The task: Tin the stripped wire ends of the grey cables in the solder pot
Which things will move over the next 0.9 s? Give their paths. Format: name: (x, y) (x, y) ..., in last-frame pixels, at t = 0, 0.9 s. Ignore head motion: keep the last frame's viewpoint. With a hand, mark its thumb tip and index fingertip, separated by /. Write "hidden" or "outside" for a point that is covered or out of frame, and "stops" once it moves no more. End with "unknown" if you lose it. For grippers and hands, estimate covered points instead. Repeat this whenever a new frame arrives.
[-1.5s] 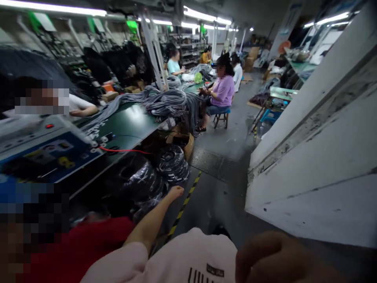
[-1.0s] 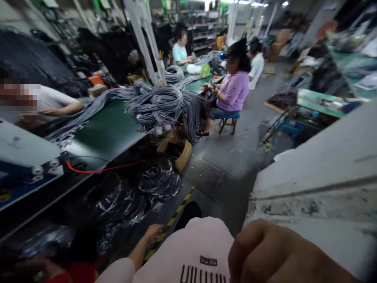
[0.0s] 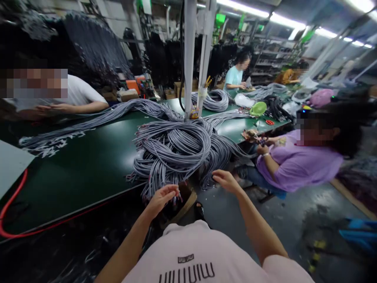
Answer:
left hand: (176, 192)/(178, 188) (193, 156)/(193, 157)
right hand: (213, 177)/(211, 175) (190, 125)/(192, 130)

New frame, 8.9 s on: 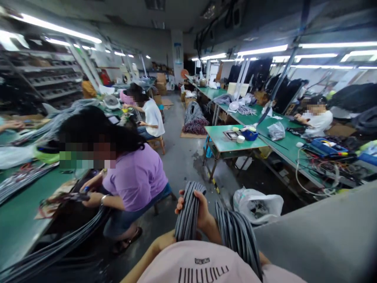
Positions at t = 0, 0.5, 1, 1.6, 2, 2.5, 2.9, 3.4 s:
bundle of grey cables: (203, 206) (198, 148) (189, 125) (188, 108) (195, 98) (209, 83) (222, 80) (239, 89)

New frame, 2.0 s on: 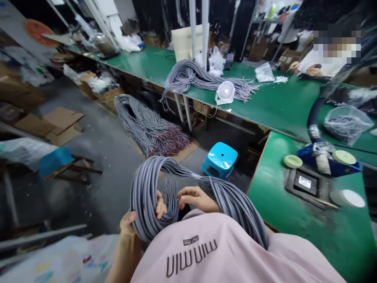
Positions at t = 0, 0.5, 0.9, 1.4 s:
bundle of grey cables: (186, 175) (194, 90) (238, 52) (265, 62)
left hand: (135, 214)/(160, 195) (147, 74)/(172, 79) outside (285, 23)/(296, 33)
right hand: (181, 197)/(177, 198) (190, 124)/(189, 131) (224, 98)/(221, 105) (240, 83)/(239, 84)

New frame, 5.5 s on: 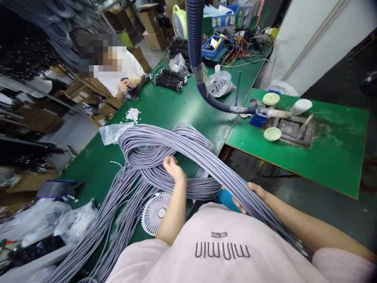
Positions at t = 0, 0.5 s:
left hand: (174, 153)/(172, 149) (213, 125)/(199, 123)
right hand: (245, 177)/(242, 198) (237, 183)/(223, 190)

